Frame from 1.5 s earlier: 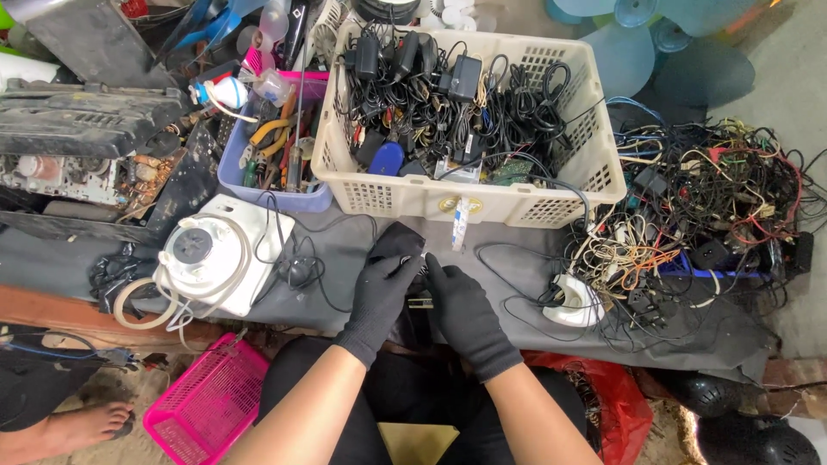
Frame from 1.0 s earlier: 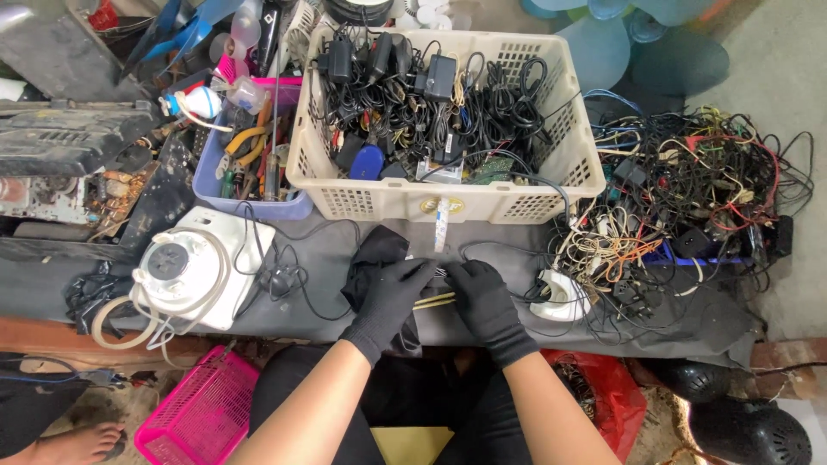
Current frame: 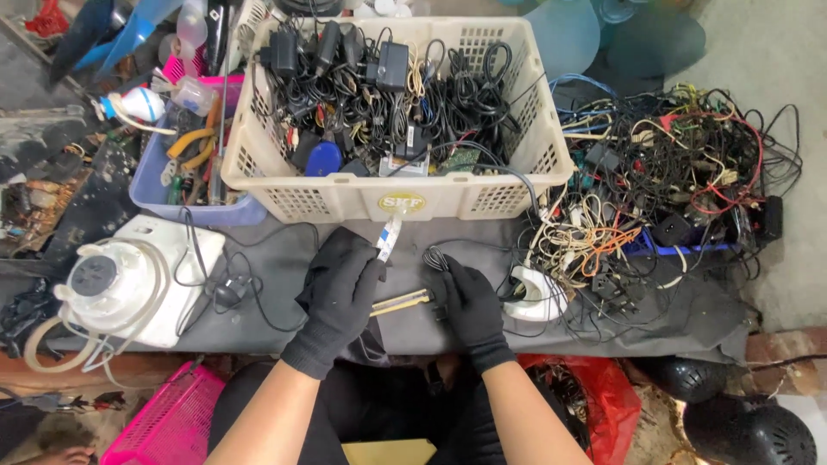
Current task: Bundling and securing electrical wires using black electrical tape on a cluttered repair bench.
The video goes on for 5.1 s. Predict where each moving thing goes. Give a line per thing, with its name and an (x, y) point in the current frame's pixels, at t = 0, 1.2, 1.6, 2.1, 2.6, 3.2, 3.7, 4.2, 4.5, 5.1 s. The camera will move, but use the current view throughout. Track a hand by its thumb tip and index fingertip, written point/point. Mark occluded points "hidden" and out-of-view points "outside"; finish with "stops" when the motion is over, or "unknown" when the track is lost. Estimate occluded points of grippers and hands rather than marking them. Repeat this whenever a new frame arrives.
clear tape roll with white and blue core: (389, 239) (436, 290) (434, 286) (431, 284) (437, 293) (428, 295) (420, 293) (423, 294) (423, 290) (408, 291)
left hand: (383, 269)/(380, 262) (417, 317)/(422, 307) (422, 310)/(426, 299) (430, 308)/(432, 295) (440, 273)/(457, 255) (455, 274)/(458, 252) (442, 266)/(443, 250) (440, 273)/(444, 256) (430, 276)/(432, 263) (398, 276)/(396, 273)
right hand: (443, 273)/(444, 253) (452, 282)/(454, 252) (453, 282)/(455, 254) (453, 284)/(452, 252) (453, 283)/(452, 252) (453, 284)/(451, 254) (440, 285)/(448, 258) (444, 287)/(442, 266) (446, 283)/(444, 265) (431, 284)/(429, 264)

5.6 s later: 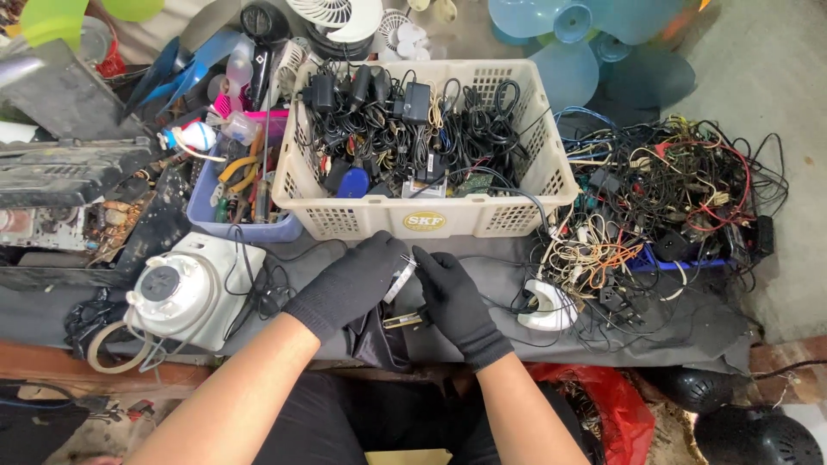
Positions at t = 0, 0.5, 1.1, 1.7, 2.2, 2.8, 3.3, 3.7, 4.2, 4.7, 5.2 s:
clear tape roll with white and blue core: (399, 282) (397, 291) (397, 310) (379, 310) (381, 315) (382, 316) (387, 268) (387, 314) (387, 302) (384, 303) (375, 288)
black power adapter with coiled cable: (412, 262) (403, 269) (398, 282) (387, 281) (396, 288) (410, 317) (410, 313) (408, 313) (406, 312) (401, 319) (392, 323)
left hand: (395, 265)/(394, 263) (386, 268)/(383, 263) (403, 289)/(398, 261) (389, 281)/(387, 262) (380, 282)/(389, 271) (378, 284)/(386, 272) (392, 292)/(392, 247) (382, 288)/(384, 285) (349, 271)/(375, 277) (383, 272)/(388, 263) (378, 270)/(384, 255)
right hand: (421, 274)/(415, 249) (423, 287)/(408, 264) (423, 297)/(408, 283) (407, 289)/(391, 272) (414, 294)/(407, 286) (405, 284)/(407, 289) (399, 292)/(400, 291) (396, 287)/(396, 297) (400, 286)/(397, 299) (398, 302)/(389, 297) (384, 307)/(378, 298)

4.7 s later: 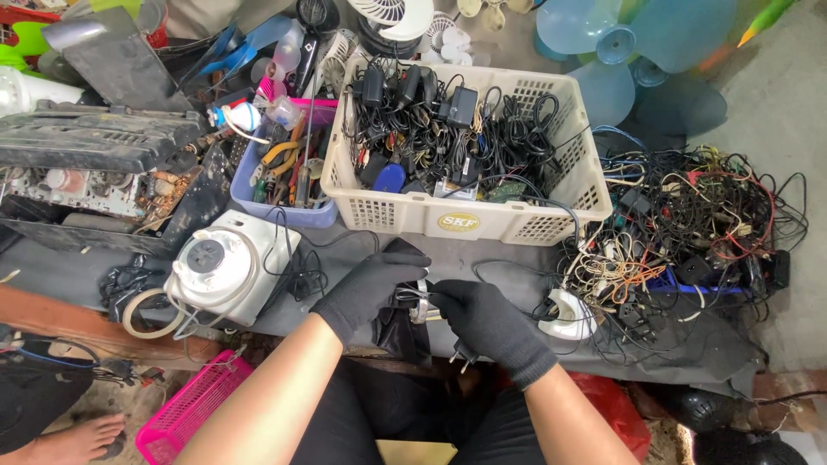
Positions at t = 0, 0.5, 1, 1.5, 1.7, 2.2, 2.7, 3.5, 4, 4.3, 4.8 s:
clear tape roll with white and blue core: (421, 297) (418, 281) (423, 271) (436, 258) (440, 286) (432, 302) (421, 293) (423, 280) stops
black power adapter with coiled cable: (439, 314) (433, 317) (436, 317) (451, 312) (458, 304) (453, 302) (451, 306) (450, 311) (444, 317) (440, 313) (449, 316)
left hand: (424, 267)/(428, 259) (424, 265)/(429, 251) (428, 262)/(437, 238) (442, 288)/(451, 243) (433, 316)/(446, 269) (444, 336)/(450, 301) (435, 305)/(438, 294) (442, 306)/(437, 307) (427, 291)/(425, 286) (428, 277)/(427, 275) (428, 301)/(428, 286)
right hand: (441, 297)/(431, 292) (427, 301)/(420, 292) (427, 298)/(420, 291) (447, 292)/(443, 282) (460, 278)/(455, 268) (449, 273)/(448, 266) (445, 283)/(441, 287) (440, 288)/(437, 301) (431, 293)/(431, 302) (436, 290)/(432, 299) (441, 288)/(437, 292)

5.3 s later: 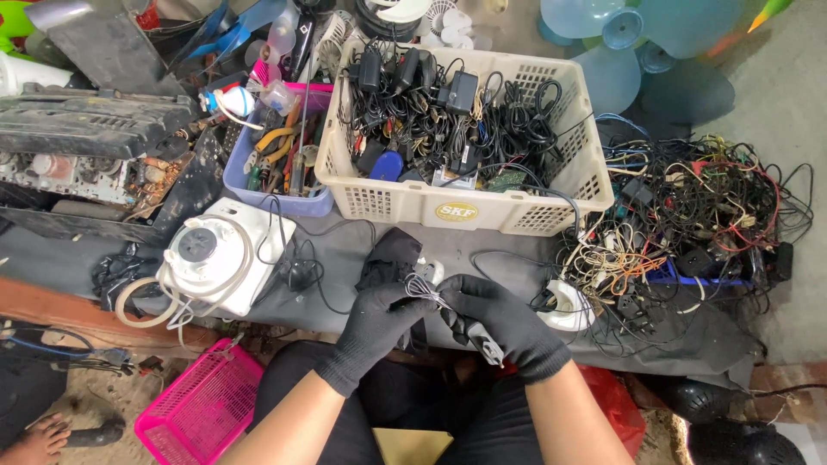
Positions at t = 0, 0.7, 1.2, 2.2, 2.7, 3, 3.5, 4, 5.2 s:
clear tape roll with white and blue core: (428, 274) (445, 263) (476, 227) (459, 236) (460, 233) stops
black power adapter with coiled cable: (455, 315) (447, 269) (473, 183) (477, 178) (474, 180) (472, 179) (474, 179) (493, 197) (497, 202)
pale yellow utility knife: (420, 300) (420, 300) (420, 300) (420, 300) (420, 300) (420, 300) (420, 300) (420, 300) (517, 207)
left hand: (427, 294)/(427, 289) (447, 268)/(442, 294) (488, 201)/(485, 217) (474, 205)/(468, 219) (479, 196)/(472, 209) (465, 195)/(457, 207) (468, 182)/(468, 175) stops
right hand: (444, 297)/(436, 298) (452, 269)/(446, 253) (479, 182)/(473, 171) (484, 193)/(468, 180) (485, 187)/(472, 182) (478, 189)/(474, 185) (473, 187)/(470, 179) (509, 181)/(517, 157) (517, 229)/(517, 216)

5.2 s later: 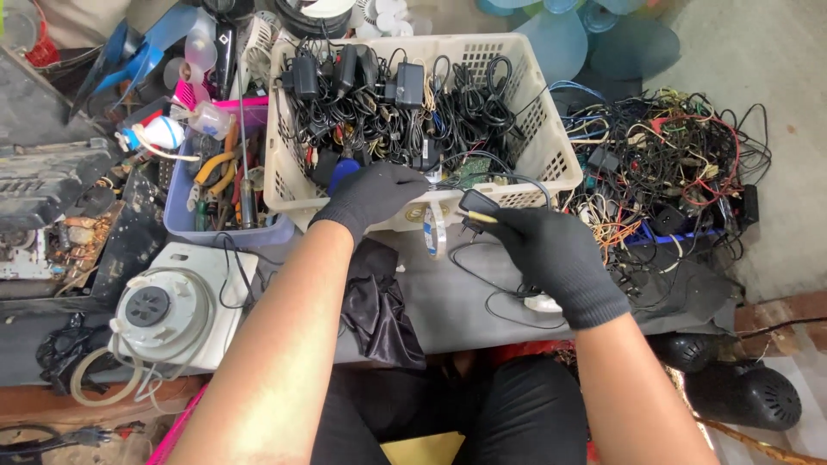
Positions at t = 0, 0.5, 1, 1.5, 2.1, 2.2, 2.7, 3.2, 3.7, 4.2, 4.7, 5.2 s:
black power adapter with coiled cable: (468, 203) (465, 212) (463, 213) (454, 212) (445, 199) (442, 199) (438, 180) (510, 157) (451, 91) (444, 83) (448, 93) (449, 100)
pale yellow utility knife: (491, 221) (458, 186) (458, 183) (476, 287) stops
left hand: (428, 186)/(429, 182) (429, 183)/(431, 181) (427, 185)/(430, 184) (422, 178)/(428, 174) (425, 172)/(425, 164) (423, 172)/(424, 164) (423, 156)/(417, 154) (438, 159)/(411, 194) (424, 158)/(400, 198) stops
right hand: (493, 230)/(490, 215) (468, 196)/(468, 194) (480, 183)/(479, 191) (476, 290)/(472, 280) (442, 181)/(442, 163) (430, 181)/(425, 172) (434, 230)/(438, 188) (518, 117)/(518, 132) (450, 52)/(452, 64) (436, 61)/(440, 91) (438, 93)/(455, 117) (456, 124)/(465, 127)

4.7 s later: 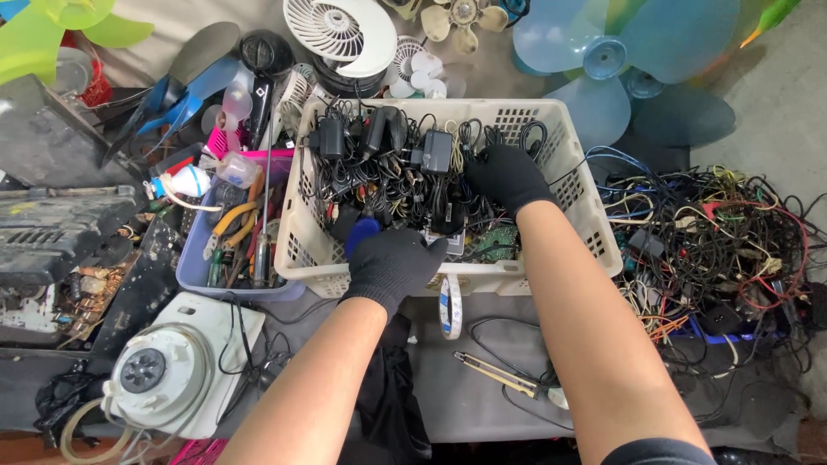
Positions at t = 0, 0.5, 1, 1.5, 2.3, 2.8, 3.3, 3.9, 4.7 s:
left hand: (449, 232)/(414, 272) (449, 238)/(419, 275) (367, 312)/(367, 297) (339, 382)/(326, 365) (342, 384)/(326, 368) (340, 388)/(326, 383) (340, 391)/(324, 389) (344, 396)/(328, 377) (271, 354)/(269, 362)
right hand: (465, 162)/(481, 186) (481, 202)/(491, 202) (483, 213)/(486, 225) (544, 221)/(529, 224) (372, 350)/(365, 340) (366, 358)/(365, 338) (365, 363)/(355, 357) (357, 383)/(363, 372) (361, 356)/(365, 349)

